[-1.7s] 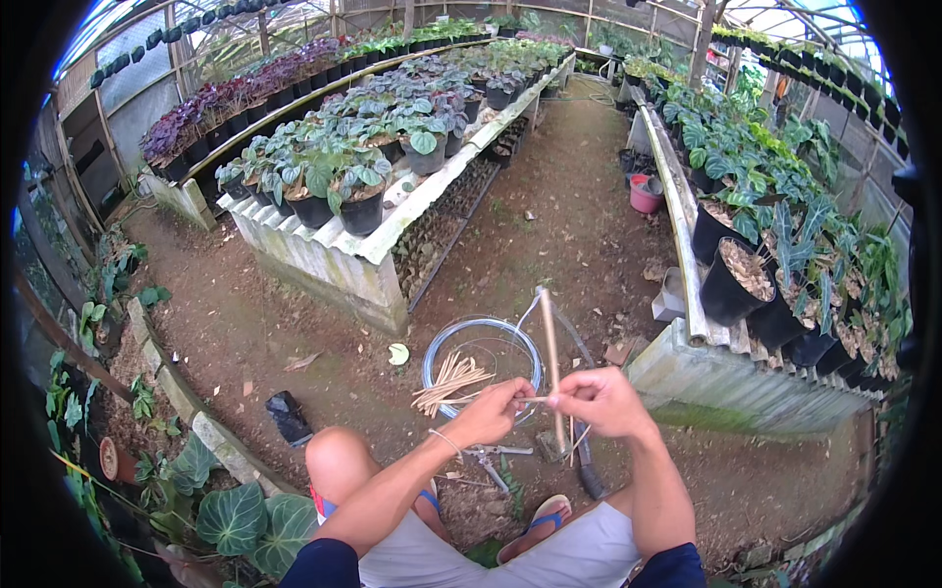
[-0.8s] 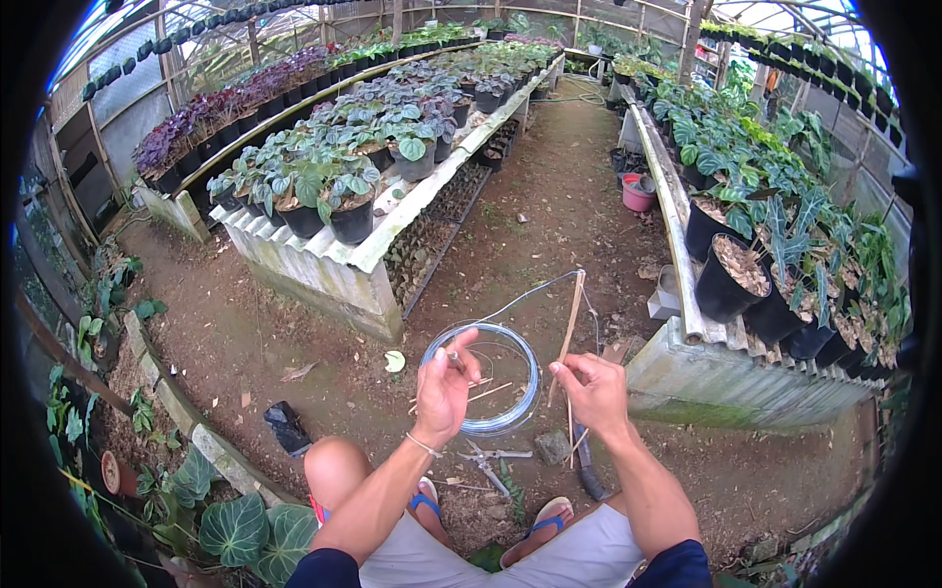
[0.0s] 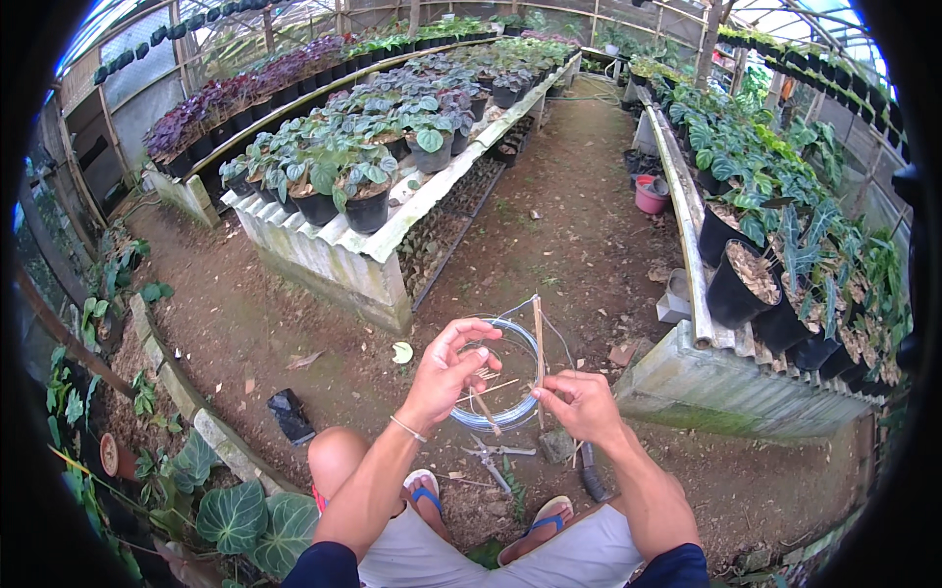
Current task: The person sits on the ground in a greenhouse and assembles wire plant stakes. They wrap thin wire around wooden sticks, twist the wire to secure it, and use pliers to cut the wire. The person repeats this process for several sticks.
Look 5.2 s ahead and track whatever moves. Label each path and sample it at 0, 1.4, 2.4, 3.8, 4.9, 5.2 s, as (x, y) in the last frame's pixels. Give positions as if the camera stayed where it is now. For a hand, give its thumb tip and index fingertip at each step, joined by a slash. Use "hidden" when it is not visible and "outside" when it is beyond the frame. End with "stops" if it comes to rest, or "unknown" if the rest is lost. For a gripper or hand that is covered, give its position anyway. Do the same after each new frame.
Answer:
wooden stick: (539, 360) (545, 361) (549, 365) (571, 340) (562, 359) (549, 366)
wooden stick: (483, 404) (511, 380) (541, 374) (441, 362) (471, 370) (455, 388)
thin bent piece of wire: (518, 306) (531, 310) (561, 326) (541, 314) (519, 314) (562, 337)
left hand: (486, 349)/(488, 325) (531, 443)/(517, 348) (535, 390)/(536, 373) (413, 325)/(434, 325) (453, 366)/(448, 289) (466, 337)/(500, 344)
right hand: (537, 394)/(540, 388) (545, 392)/(550, 388) (549, 401)/(548, 399) (565, 369)/(569, 365) (560, 388)/(560, 381) (550, 398)/(549, 390)

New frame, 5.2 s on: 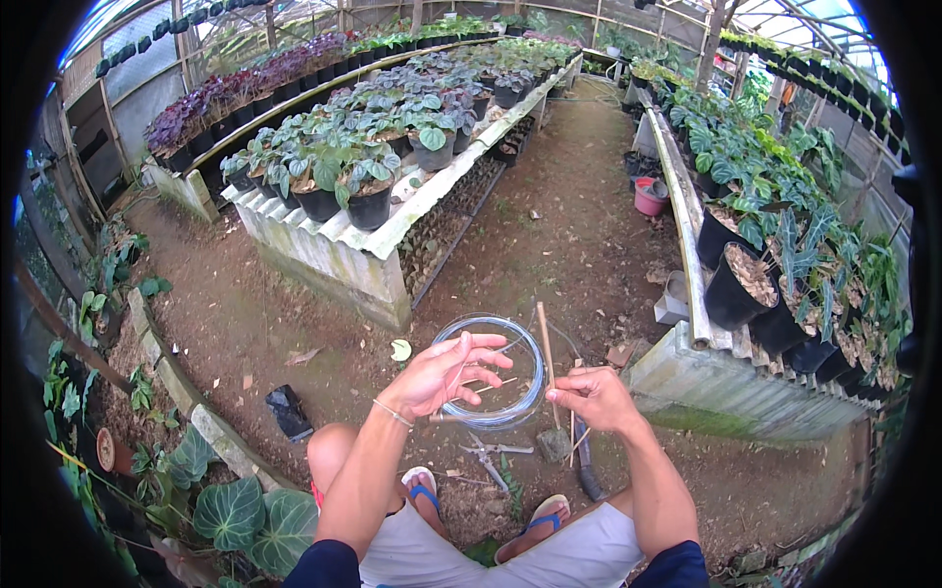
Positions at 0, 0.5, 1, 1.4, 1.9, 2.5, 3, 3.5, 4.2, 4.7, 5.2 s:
wooden stick: (549, 365) (518, 395) (470, 417) (448, 396) (526, 329) (543, 331) (549, 322) (541, 321) (557, 377) hidden hidden
wooden stick: (456, 385) (491, 452) (396, 415) (436, 372) (485, 319) (509, 349) (474, 372) (482, 355) hidden hidden (484, 335)
thin bent piece of wire: (562, 335) (485, 350) (535, 363) (557, 353) (614, 324) (610, 349) (616, 337) (588, 340) (529, 359) (479, 342) (513, 320)
left hand: (468, 334)/(501, 341) (511, 364)/(519, 356) (498, 374)/(505, 377) (504, 365)/(509, 386) (499, 408)/(495, 395) (467, 393)/(484, 379) (480, 385)/(493, 360) (490, 346)/(495, 328) (515, 367)/(518, 337) (508, 355)/(525, 353) (472, 334)/(498, 333)
right hand: (549, 396)/(549, 388) (531, 424)/(526, 418) (569, 370)/(566, 361) (587, 352)/(588, 346) (646, 326)/(646, 323) (646, 344)/(647, 347) (650, 334)/(649, 343) (617, 348)/(601, 339) (561, 372)/(566, 366) (543, 383)/(548, 381) (563, 382)/(563, 345)

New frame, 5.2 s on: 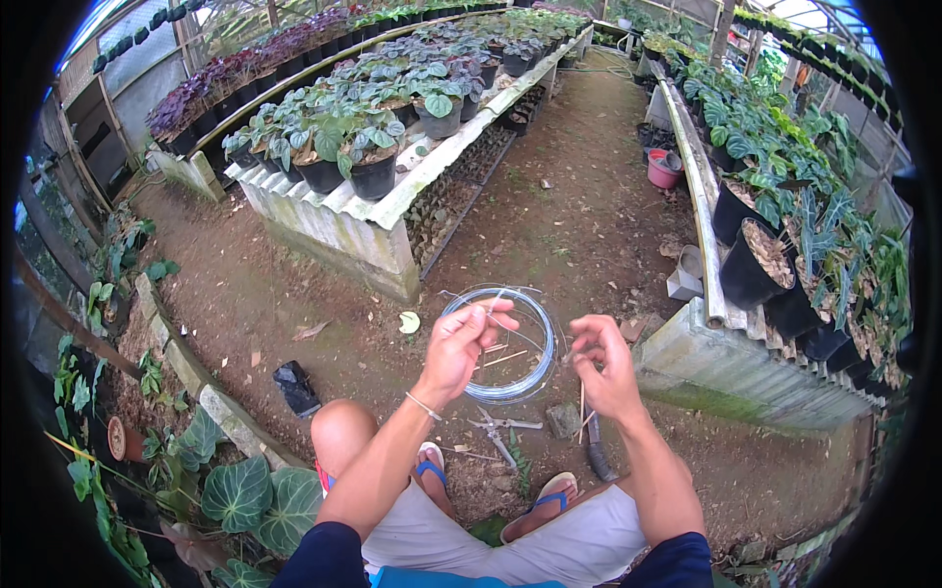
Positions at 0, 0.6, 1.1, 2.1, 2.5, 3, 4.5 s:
wooden stick: (492, 307) (466, 334) (456, 315) (481, 330) (485, 331) (492, 349) (491, 371)
thin bent piece of wire: (523, 291) (522, 273) (518, 264) (540, 270) (533, 266) stops
left hand: (479, 306)/(506, 305) (450, 295)/(482, 289) (441, 293)/(470, 288) (451, 300)/(479, 303) (444, 302)/(450, 319) (454, 308)/(449, 324) (448, 309)/(445, 314)
right hand: (574, 358)/(574, 319) (572, 344)/(562, 335) (580, 337)/(584, 321) (581, 333)/(588, 334) (570, 341)/(574, 339) (578, 334)/(581, 330) (573, 340)/(578, 339)

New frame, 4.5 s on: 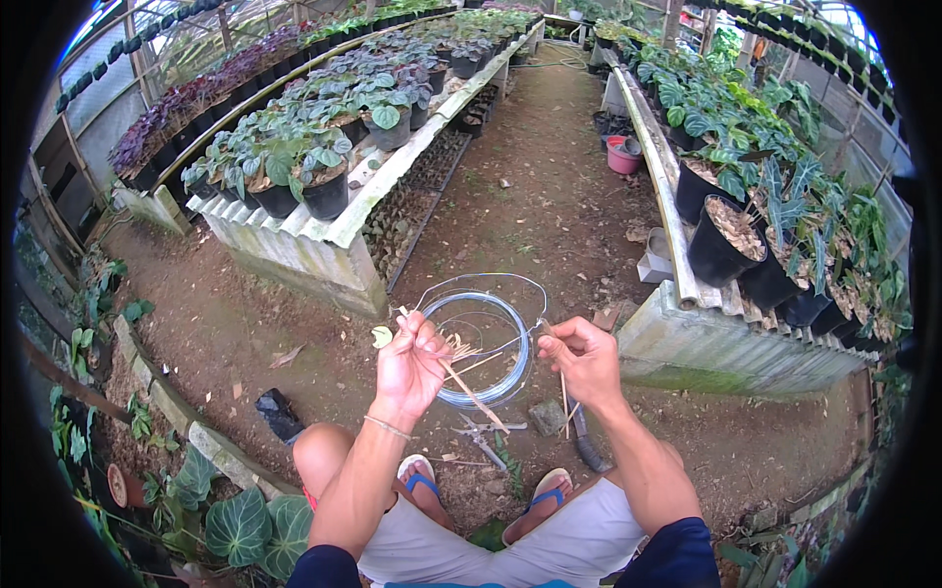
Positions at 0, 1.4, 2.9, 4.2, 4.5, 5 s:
wooden stick: (548, 329) (582, 362) (564, 373) (531, 385) stops
wooden stick: (459, 381) (485, 370) (492, 355) (509, 374) (517, 384) (533, 385)
thin bent piece of wire: (489, 273) (520, 296) (586, 443) (584, 449) (582, 461) (590, 459)
left hand: (408, 323)/(406, 328) (452, 346)/(465, 359) (503, 382)/(503, 373) (492, 364)/(493, 361) stops
right hand: (539, 340)/(545, 338) (561, 323)/(565, 314) (526, 378)/(527, 347) (529, 382)/(510, 371) (530, 380)/(510, 368) (520, 386)/(504, 375)

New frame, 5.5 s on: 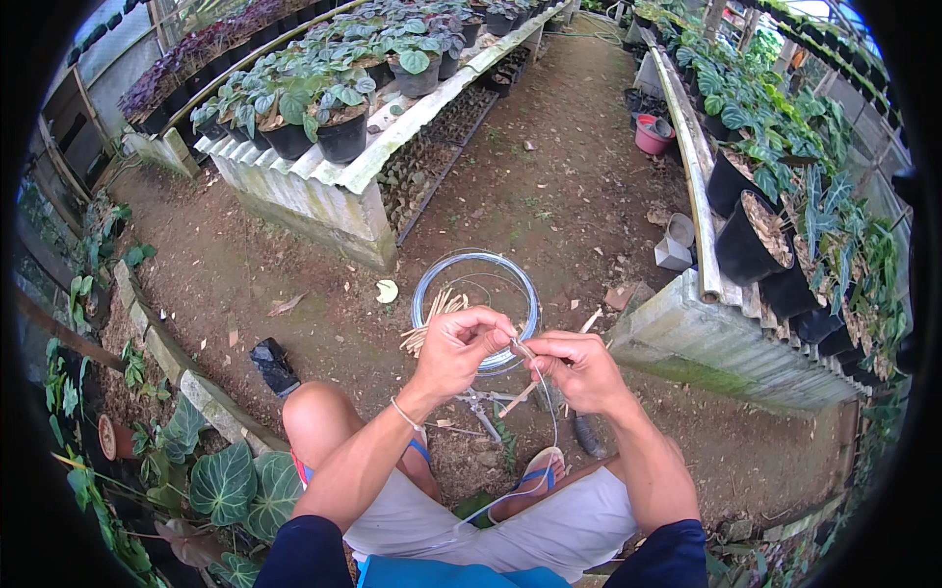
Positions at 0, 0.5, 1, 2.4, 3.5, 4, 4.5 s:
wooden stick: (539, 367) (545, 373) (539, 368) (536, 353) (537, 350) (527, 348) (524, 349)
wooden stick: (551, 363) (537, 339) (543, 335) (541, 333) (524, 326) (505, 302) (505, 284)
thin bent piece of wire: (553, 448) (575, 447) (601, 439) (510, 329) (507, 362) (365, 340) (478, 453)
left hand: (508, 335)/(511, 330) (507, 329)/(510, 320) (507, 329)/(509, 318) (505, 330)/(505, 322) (511, 331)/(514, 318) (504, 331)/(509, 320) (495, 320)/(506, 315)

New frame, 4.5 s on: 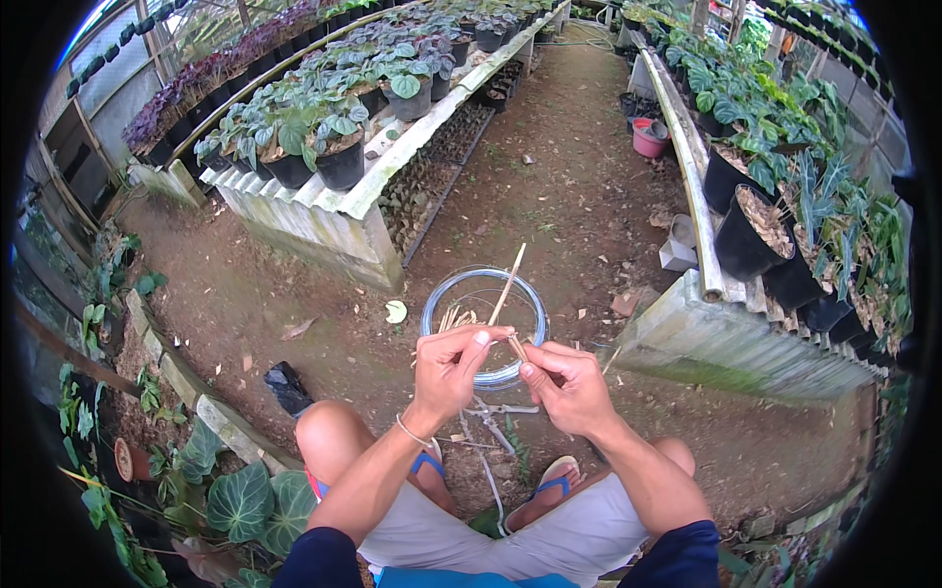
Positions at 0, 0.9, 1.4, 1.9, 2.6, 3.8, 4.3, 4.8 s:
wooden stick: (524, 360) (526, 366) (525, 366) (528, 374) (538, 392) (589, 354) (572, 341) (574, 347)
wooden stick: (502, 298) (521, 289) (535, 304) (542, 319) (547, 323) (544, 361) (480, 353) (470, 379)
thin bent piece of wire: (483, 463) (516, 430) (516, 430) (513, 430) (513, 429) (567, 278) (557, 260) (542, 265)
left hand: (493, 334)/(504, 328) (507, 359)/(506, 338) (510, 360)/(510, 339) (507, 358)/(507, 342) (506, 346)/(507, 335) (532, 430)/(549, 381) (485, 338)/(489, 300) (466, 313)/(477, 294)
right hand: (521, 369)/(512, 347) (517, 376)/(510, 345) (520, 377)/(510, 354) (519, 379)/(511, 357) (518, 372)/(511, 360) (603, 304)/(592, 302) (597, 310)/(620, 280) (592, 314)/(591, 289)

